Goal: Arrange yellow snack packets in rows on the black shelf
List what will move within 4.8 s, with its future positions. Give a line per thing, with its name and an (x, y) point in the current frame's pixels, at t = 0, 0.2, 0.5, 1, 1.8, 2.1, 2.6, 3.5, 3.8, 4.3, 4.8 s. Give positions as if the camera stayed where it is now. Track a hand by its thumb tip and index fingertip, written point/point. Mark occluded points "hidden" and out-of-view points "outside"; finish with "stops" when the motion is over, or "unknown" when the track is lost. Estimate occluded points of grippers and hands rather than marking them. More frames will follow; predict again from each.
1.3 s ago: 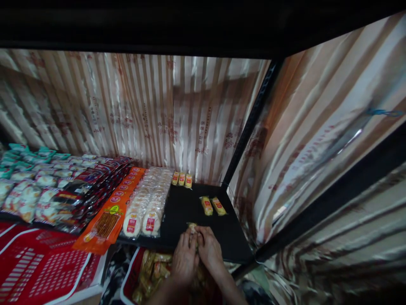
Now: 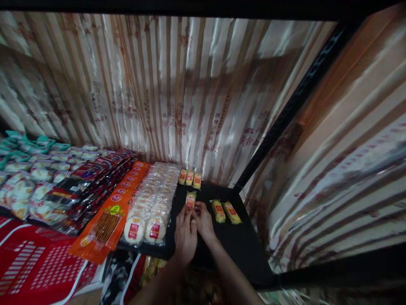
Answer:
yellow snack packet: (190, 201) (188, 193) (183, 183) stops
yellow snack packet: (218, 211) (218, 211) (218, 211) (218, 211) (218, 211) (218, 211) (218, 208) (208, 233) (206, 230) (204, 225) (199, 200)
left hand: (191, 221)/(192, 210) (189, 208)/(189, 198) (186, 195)/(184, 189) (185, 194)/(183, 189) (188, 192)/(188, 186) (188, 193)/(187, 187) (208, 219)/(208, 210) (198, 241)/(198, 235) (199, 237)/(198, 229) (196, 235)/(201, 236) (190, 210)/(193, 206)
right hand: (192, 209)/(194, 205) (191, 198)/(192, 196) (187, 190)/(187, 187) (187, 193)/(184, 184) unknown

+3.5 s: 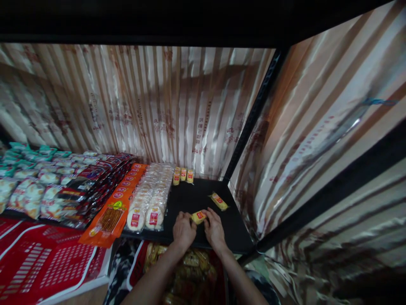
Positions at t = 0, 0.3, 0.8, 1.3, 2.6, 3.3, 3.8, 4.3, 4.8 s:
yellow snack packet: (199, 217) (198, 215) (195, 210) (191, 191) (183, 178) stops
yellow snack packet: (219, 202) (219, 202) (219, 202) (219, 202) (219, 202) (219, 202) (219, 202) (198, 215) (192, 207)
left hand: (191, 223)/(191, 219) (192, 220)/(191, 215) (189, 219)/(194, 219) (184, 199)/(186, 196) (183, 196)/(184, 185) (184, 196)/(186, 185) (186, 206)/(191, 193) (192, 219)/(197, 208) (186, 214)/(189, 204)
right hand: (208, 221)/(201, 212) (209, 218)/(204, 208) (198, 211)/(198, 210) (191, 195)/(194, 190) (186, 183)/(185, 179) (187, 183)/(185, 179) (208, 195)/(207, 189) (202, 214)/(198, 208) (192, 212)/(191, 209)

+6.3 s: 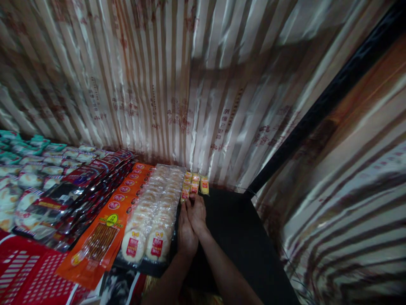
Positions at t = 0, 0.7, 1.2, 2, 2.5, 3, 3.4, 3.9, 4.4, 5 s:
yellow snack packet: hidden hidden hidden hidden outside outside outside (201, 286) (199, 211) (194, 197)
left hand: (194, 219)/(187, 202) (193, 225)/(195, 212) outside outside outside outside/(175, 298) outside/(176, 295) (191, 281)/(189, 260) (200, 223)/(199, 212) (195, 205)/(192, 198)
right hand: (189, 200)/(189, 197) (205, 229)/(202, 221) outside outside outside outside outside (203, 295)/(201, 278) (200, 216)/(203, 211) (196, 202)/(198, 201)

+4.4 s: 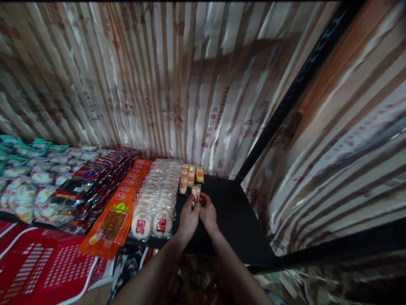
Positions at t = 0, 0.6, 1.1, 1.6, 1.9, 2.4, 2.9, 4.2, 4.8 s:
yellow snack packet: (195, 194) (192, 185) stops
yellow snack packet: hidden hidden hidden hidden hidden hidden hidden (186, 264) (191, 231)
left hand: (197, 203)/(196, 195) (192, 190)/(189, 185) (193, 197)/(195, 191) (197, 237)/(201, 225) (189, 280)/(197, 269) unknown
right hand: (197, 199)/(199, 195) (193, 188)/(195, 188) (195, 193)/(196, 189) (201, 226)/(198, 216) (192, 268)/(184, 257) (182, 262)/(175, 257) unknown

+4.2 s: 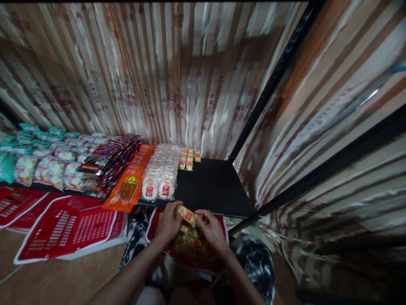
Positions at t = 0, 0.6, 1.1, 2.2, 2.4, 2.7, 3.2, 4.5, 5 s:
yellow snack packet: (187, 215) (190, 194) (187, 174) (183, 168) stops
yellow snack packet: hidden hidden hidden hidden hidden hidden hidden (197, 213) (199, 182)
left hand: (177, 215)/(182, 204) (184, 200)/(188, 188) (188, 184)/(187, 176) (187, 179)/(187, 175) (190, 193)/(193, 187) (187, 231)/(193, 227) (183, 248)/(189, 247) (194, 214)/(197, 212) (194, 196)/(196, 188)
right hand: (196, 216)/(195, 214) (193, 196)/(192, 194) (188, 175)/(189, 176) (189, 176)/(190, 171) (194, 189)/(191, 183) (192, 226)/(186, 223) unknown

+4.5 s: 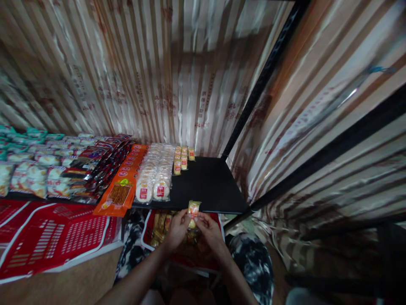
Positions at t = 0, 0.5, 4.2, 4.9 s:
yellow snack packet: (193, 213) (194, 183) (186, 168) (186, 168)
yellow snack packet: hidden hidden (190, 227) (189, 209)
left hand: (189, 214)/(192, 212) (189, 195)/(191, 187) (186, 233)/(187, 224) (185, 217)/(186, 210)
right hand: (195, 218)/(194, 215) (195, 184)/(195, 184) (197, 229)/(195, 227) (190, 212)/(191, 206)

